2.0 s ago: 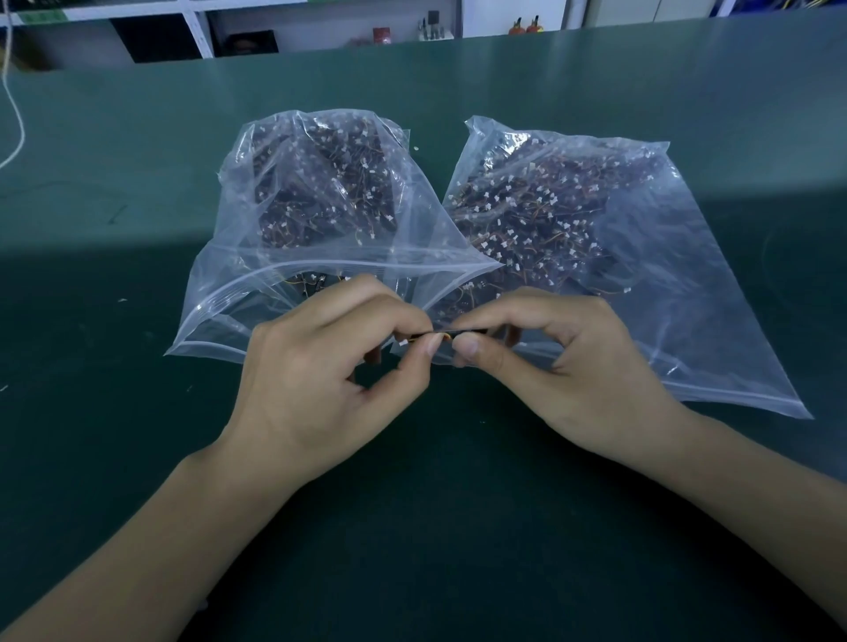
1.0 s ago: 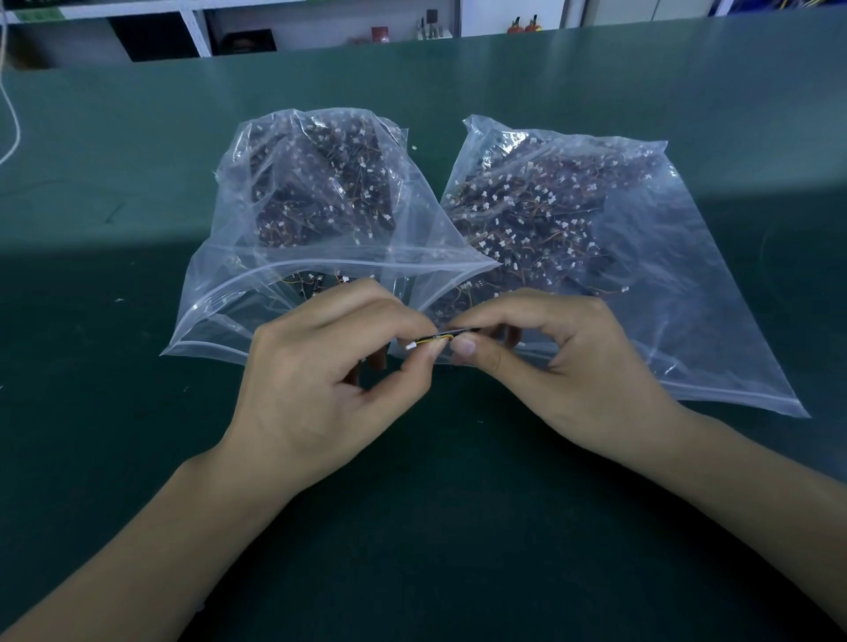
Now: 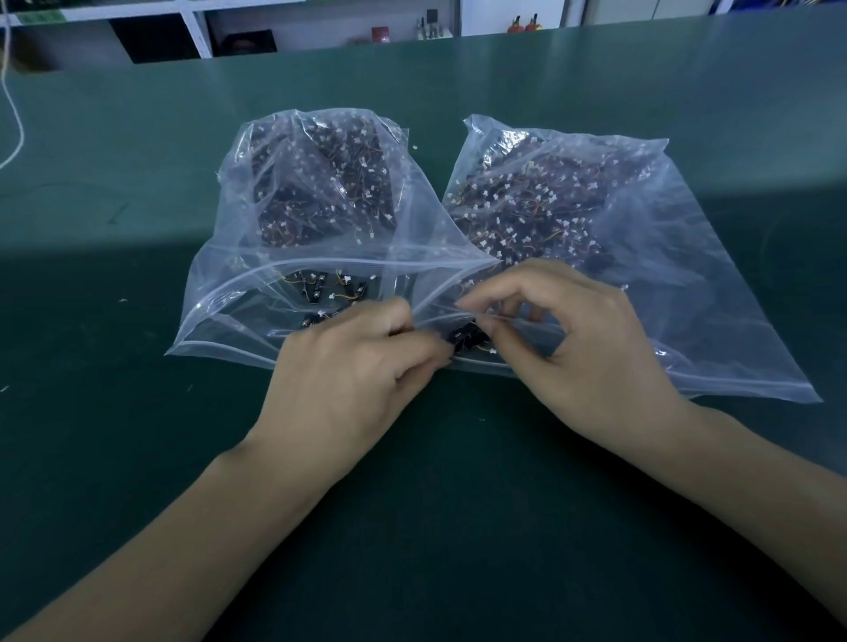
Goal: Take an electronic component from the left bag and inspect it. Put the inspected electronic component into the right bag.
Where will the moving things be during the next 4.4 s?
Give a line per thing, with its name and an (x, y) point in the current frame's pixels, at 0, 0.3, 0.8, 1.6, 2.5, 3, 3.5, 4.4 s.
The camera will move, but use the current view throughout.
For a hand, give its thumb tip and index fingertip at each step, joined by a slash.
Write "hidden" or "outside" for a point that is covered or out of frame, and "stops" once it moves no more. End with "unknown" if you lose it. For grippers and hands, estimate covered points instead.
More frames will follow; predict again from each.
small black wired circuit board: hidden hidden hidden (353, 322) (444, 361) (455, 339) (450, 319) (448, 331)
left hand: (434, 342)/(441, 350) (421, 343)/(424, 356) (375, 324)/(349, 325) (337, 328)/(350, 318) (423, 342)/(443, 346) (443, 334)/(437, 336) (425, 319)/(428, 311) (422, 329)/(411, 348)
right hand: (493, 323)/(471, 309) (489, 323)/(472, 314) (489, 328)/(470, 319) (482, 335)/(468, 326) (449, 369)/(457, 368) (457, 353)/(462, 349) (471, 326)/(468, 325) (472, 337)/(468, 343)

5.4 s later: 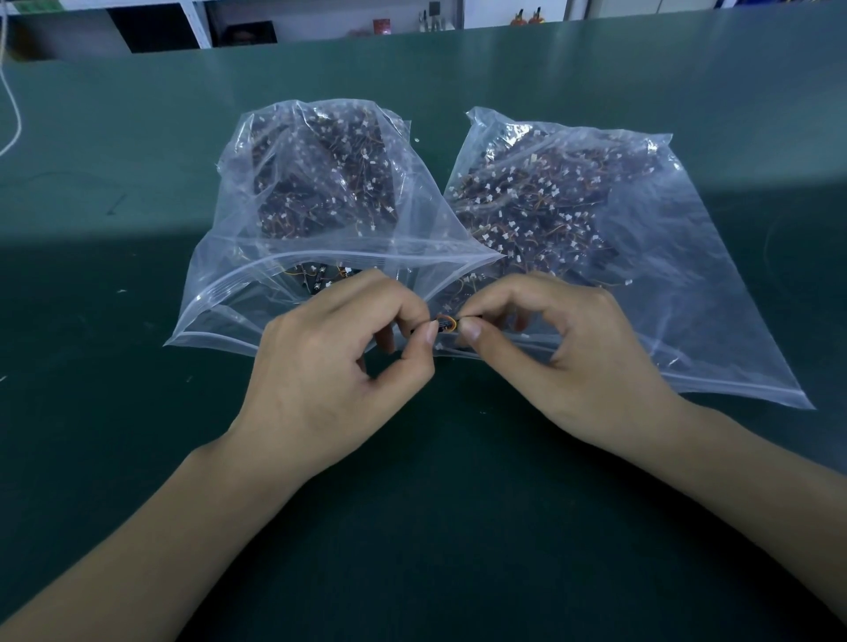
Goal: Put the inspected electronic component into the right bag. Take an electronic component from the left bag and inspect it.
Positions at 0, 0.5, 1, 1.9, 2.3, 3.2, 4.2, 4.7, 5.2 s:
small black wired circuit board: hidden hidden hidden hidden hidden hidden (374, 290) (437, 314) (445, 323)
left hand: (421, 325)/(413, 344) (421, 326)/(410, 344) (423, 331)/(408, 350) (424, 328)/(429, 338) (398, 319)/(393, 331) (353, 314)/(351, 314) (353, 287)/(359, 283) (420, 316)/(429, 298) (433, 324)/(436, 308)
right hand: (469, 331)/(464, 334) (469, 330)/(464, 335) (466, 333)/(463, 340) (493, 317)/(478, 311) (494, 316)/(479, 313) (488, 323)/(477, 320) (466, 327)/(460, 314) (449, 338)/(445, 336) (456, 325)/(458, 329)

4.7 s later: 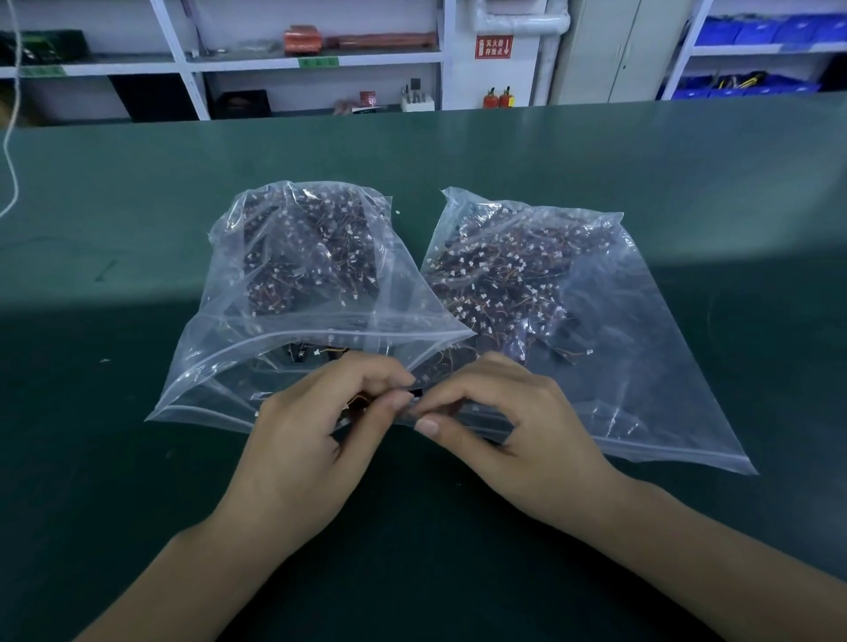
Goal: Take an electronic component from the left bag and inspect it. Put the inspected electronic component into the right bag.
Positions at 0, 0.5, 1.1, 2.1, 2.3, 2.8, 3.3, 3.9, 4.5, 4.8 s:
small black wired circuit board: (412, 394) (419, 403) (424, 395) (427, 403) (426, 400) (431, 403) (440, 402) hidden hidden hidden
small black wired circuit board: hidden hidden hidden hidden hidden hidden hidden hidden (381, 385) (422, 407)
left hand: (396, 396)/(405, 380) (408, 406)/(410, 390) (401, 400)/(402, 411) (406, 408)/(404, 425) (403, 404)/(404, 418) (404, 406)/(415, 399) (426, 420)/(425, 414) (347, 393)/(339, 388) (372, 380)/(375, 387) (400, 399)/(404, 411)
right hand: (423, 415)/(420, 412) (430, 403)/(433, 407) (439, 395)/(442, 404) (442, 404)/(442, 411) (443, 401)/(439, 404) (477, 385)/(450, 367) (468, 392)/(443, 379) (462, 399)/(440, 384) (442, 397)/(432, 361) (439, 398)/(438, 393)

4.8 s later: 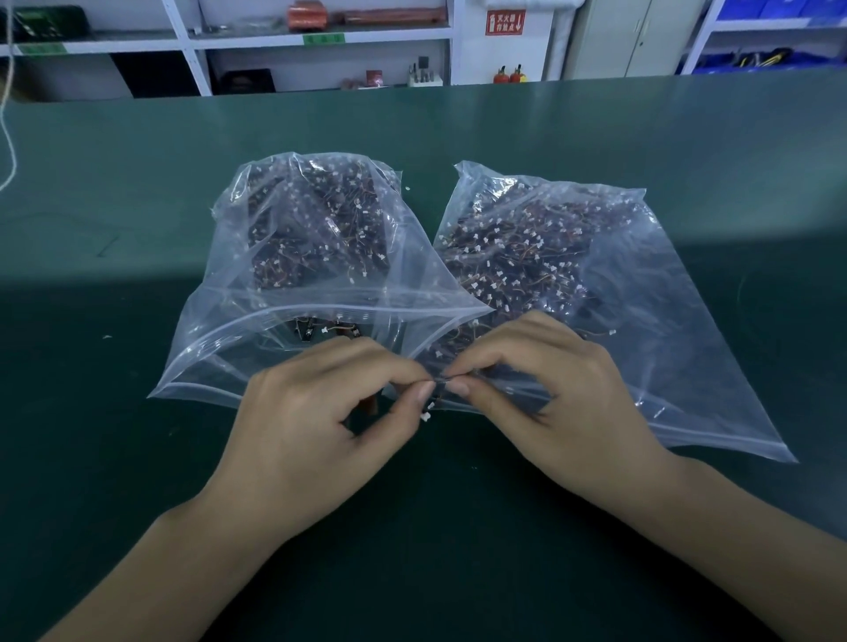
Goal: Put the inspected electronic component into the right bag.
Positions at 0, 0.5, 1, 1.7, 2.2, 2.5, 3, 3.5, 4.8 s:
left hand: (415, 377)/(419, 390) (415, 375)/(410, 389) (414, 375)/(412, 391) (404, 370)/(427, 357) (419, 382)/(427, 380) (400, 383)/(407, 399) (346, 358)/(357, 349) (370, 380)/(353, 379) (419, 375)/(422, 364)
right hand: (456, 376)/(455, 372) (465, 374)/(463, 382) (464, 372)/(464, 379) (456, 389)/(452, 363) (489, 373)/(466, 362) (488, 375)/(465, 362) (482, 380)/(461, 365) (481, 379)/(462, 368) (464, 372)/(457, 362)

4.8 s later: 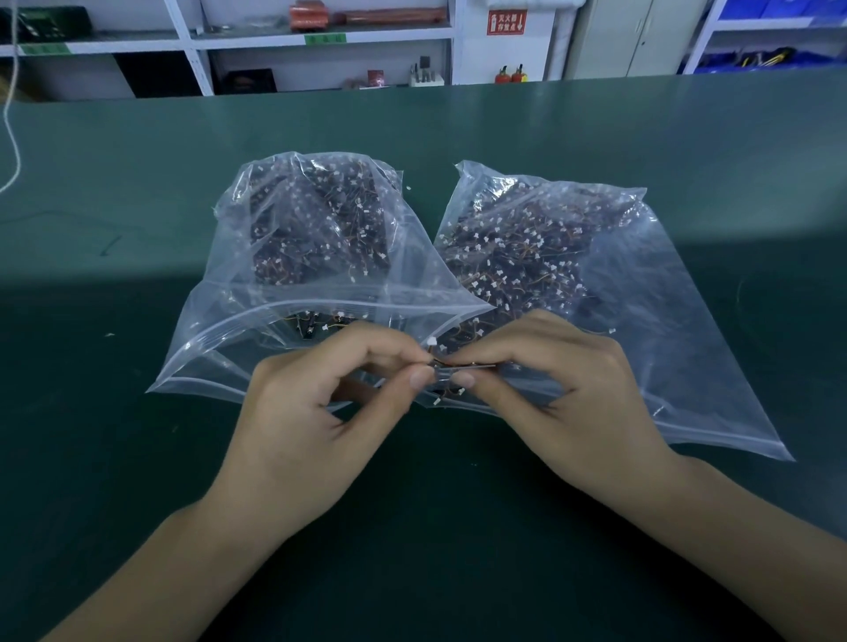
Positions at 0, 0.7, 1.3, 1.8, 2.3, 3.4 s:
small black wired circuit board: (453, 365) (447, 370) (443, 372) (425, 373) (456, 388) hidden
left hand: (419, 372)/(422, 361) (419, 376)/(419, 370) (418, 373)/(415, 373) (407, 380)/(415, 384) (433, 395)/(438, 405) (466, 410)/(449, 426)
right hand: (464, 370)/(457, 360) (459, 376)/(465, 363) (457, 377)/(465, 370) (495, 376)/(464, 344) (490, 368)/(467, 347) (484, 383)/(460, 361)

